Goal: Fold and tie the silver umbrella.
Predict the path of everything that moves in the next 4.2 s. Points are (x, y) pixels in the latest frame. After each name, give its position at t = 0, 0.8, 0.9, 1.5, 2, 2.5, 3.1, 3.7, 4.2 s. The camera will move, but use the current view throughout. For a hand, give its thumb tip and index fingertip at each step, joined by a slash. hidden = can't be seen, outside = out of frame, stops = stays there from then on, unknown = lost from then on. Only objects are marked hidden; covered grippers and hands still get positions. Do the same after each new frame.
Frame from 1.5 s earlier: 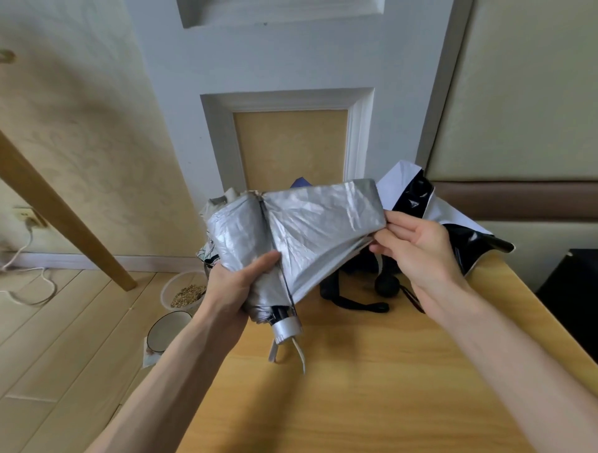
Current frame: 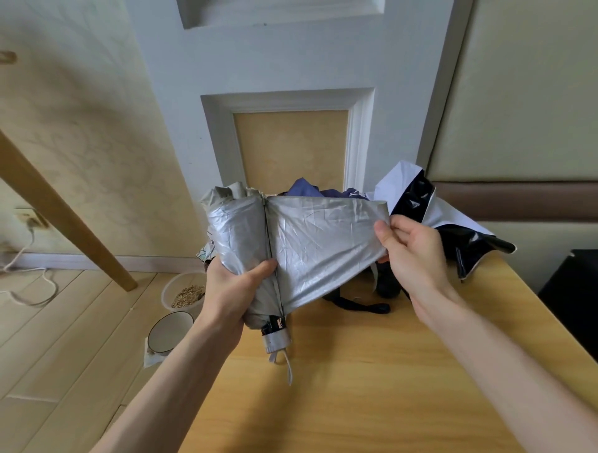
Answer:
silver folding umbrella: (262, 260) (259, 252) (258, 251) (267, 255) (246, 249) (286, 249) (282, 233) (267, 240) (280, 242)
left hand: (275, 264)/(262, 250) (274, 258)/(268, 242) (275, 262)/(271, 242) (276, 265)/(266, 236) (253, 247)/(227, 219) (281, 259)/(285, 225) (278, 239)/(293, 232) (257, 240)/(246, 221) (266, 251)/(263, 242)
right hand: (379, 224)/(370, 227) (334, 178)/(328, 195) (324, 176)/(308, 196) (334, 203)/(325, 186) (323, 215)/(319, 214) (310, 203)/(298, 202) (316, 202)/(298, 204) (289, 183)/(274, 177) (293, 191)/(296, 160)

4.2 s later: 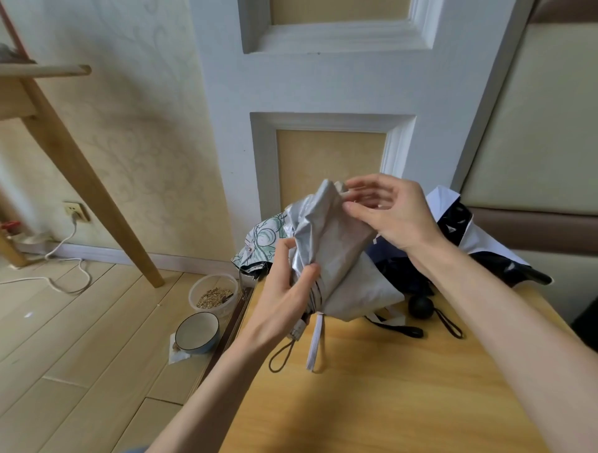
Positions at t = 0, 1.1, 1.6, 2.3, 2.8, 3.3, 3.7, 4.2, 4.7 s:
silver folding umbrella: (327, 257) (352, 264) (348, 275) (344, 280) (326, 289) (353, 269) (358, 272) (339, 251) (325, 246)
left hand: (314, 264)/(311, 256) (320, 239)/(311, 235) (299, 245)/(290, 227) (373, 292)/(343, 233) (352, 280)/(346, 263) (360, 296)/(335, 247) (374, 305)/(352, 272) (349, 278)/(340, 278) (315, 263)/(318, 273)
right hand: (343, 211)/(347, 182) (352, 205)/(379, 227) (352, 205)/(389, 240) (350, 208)/(379, 233) (309, 248)/(342, 240) (357, 220)/(378, 214) (361, 214)/(377, 201) (370, 184)/(381, 178) (422, 255)/(416, 264)

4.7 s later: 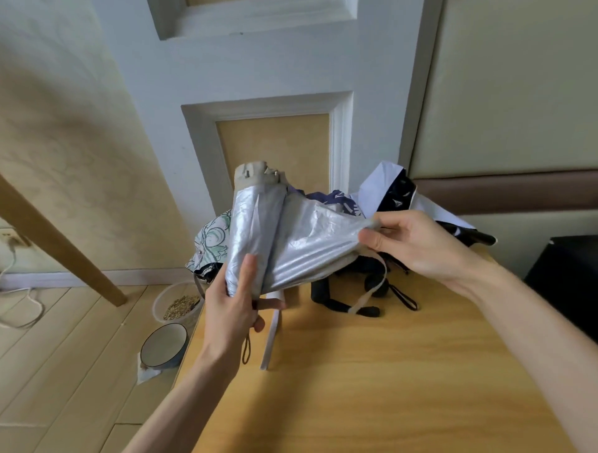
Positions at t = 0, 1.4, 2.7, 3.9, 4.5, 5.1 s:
silver folding umbrella: (262, 238) (274, 251) (244, 234) (272, 252) (246, 268) (242, 266)
left hand: (253, 258)/(261, 268) (285, 278)/(286, 284) (236, 248)/(265, 267) (272, 277)/(250, 269) (238, 247)/(249, 244) (268, 266)/(256, 255)
right hand: (360, 234)/(356, 244) (367, 222)/(367, 220) (308, 276)/(316, 272) (304, 276)/(319, 276) (288, 293)/(295, 289) (276, 314)/(286, 288)

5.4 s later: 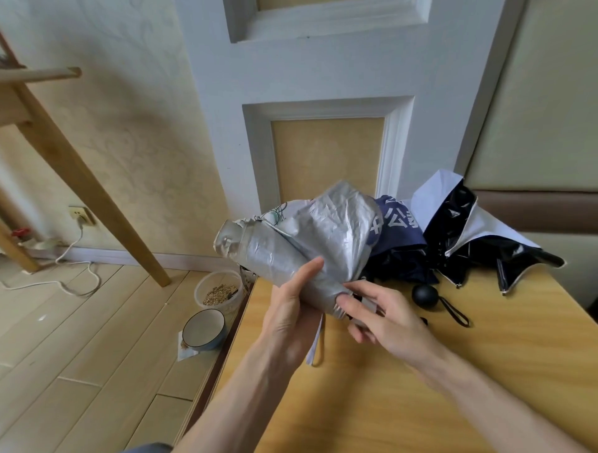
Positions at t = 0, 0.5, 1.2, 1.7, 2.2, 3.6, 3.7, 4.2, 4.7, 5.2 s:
silver folding umbrella: (297, 264) (291, 257) (289, 256) (289, 260) (290, 263) (293, 268) (291, 269) (294, 271) (330, 280) (341, 287)
left hand: (325, 259)/(322, 258) (304, 252)/(306, 247) (304, 249)/(312, 245) (308, 249)/(304, 243) (323, 254)/(308, 246) (306, 236)/(310, 241) (309, 241)/(308, 242) (315, 251)/(311, 247) (325, 275)/(350, 274) (350, 267)/(363, 266)
right hand: (337, 297)/(330, 294) (340, 295)/(334, 295) (350, 280)/(351, 310) (344, 294)/(333, 296) (345, 293)/(333, 302) (367, 263)/(353, 273) (382, 248)/(370, 268) (375, 253)/(350, 254) (370, 261)/(347, 261) (366, 261)/(339, 261)

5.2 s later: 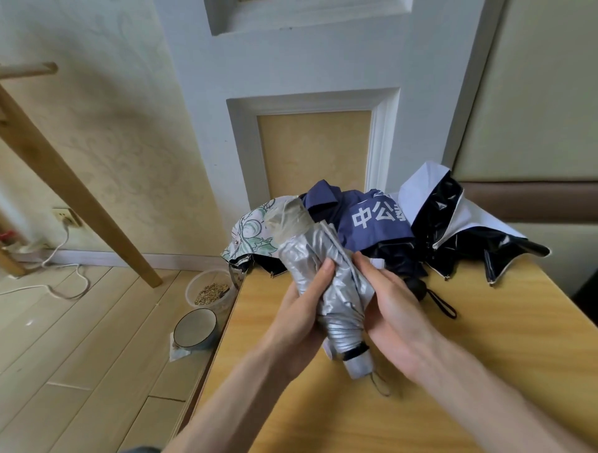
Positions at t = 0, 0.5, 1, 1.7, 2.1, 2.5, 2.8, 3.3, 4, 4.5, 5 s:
silver folding umbrella: (327, 283) (319, 281) (339, 278) (305, 265) (311, 257) (331, 263) (325, 265) (310, 256) (326, 259) (331, 260) (324, 256)
left hand: (336, 262)/(349, 261) (339, 264)/(344, 279) (367, 291)/(336, 244) (315, 271)/(308, 288) (332, 269)/(316, 270) (342, 265)/(327, 246) (332, 261)/(337, 290) (313, 259)/(309, 287) (337, 273)/(327, 263) (345, 278)/(333, 270) (334, 274)/(324, 270)
right hand: (351, 256)/(325, 256) (352, 259)/(338, 258) (352, 270)/(343, 266) (368, 254)/(355, 274) (340, 262)/(327, 258) (359, 255)/(341, 256) (356, 255)/(341, 264) (356, 253)/(349, 277) (343, 255)/(345, 273) (345, 257)/(350, 275) (337, 256)/(340, 265)

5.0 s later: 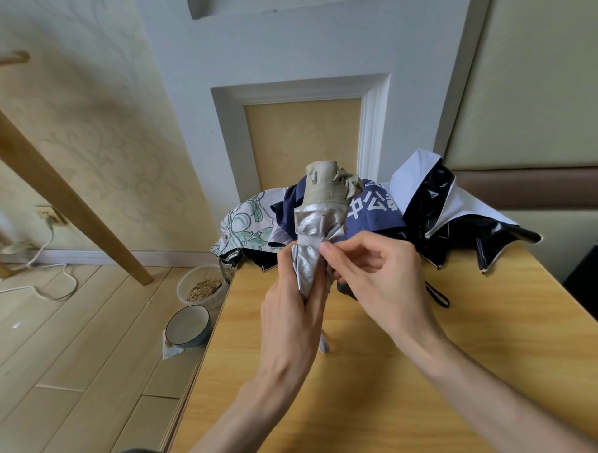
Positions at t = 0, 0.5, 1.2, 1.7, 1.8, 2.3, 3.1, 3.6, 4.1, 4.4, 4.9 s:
silver folding umbrella: (313, 248) (321, 247) (347, 260) (349, 263) (352, 262) (334, 280) (337, 275) (335, 279) stops
left hand: (324, 266)/(314, 262) (330, 264)/(321, 257) (332, 274)/(326, 246) (328, 274)/(323, 287) (333, 277)/(328, 289) (316, 253)/(309, 267) (300, 255)/(299, 258) (317, 248)/(312, 264) (295, 246)/(297, 258) (304, 248)/(303, 260) (323, 248)/(315, 255)
right hand: (326, 248)/(329, 257) (325, 242)/(326, 243) (351, 234)/(332, 236) (352, 233)/(335, 242) (357, 229)/(338, 243) (328, 254)/(310, 259) (338, 259)/(319, 259) (324, 268)/(316, 259) (316, 274)/(313, 267) (318, 302)/(316, 263) (319, 269)/(316, 249)

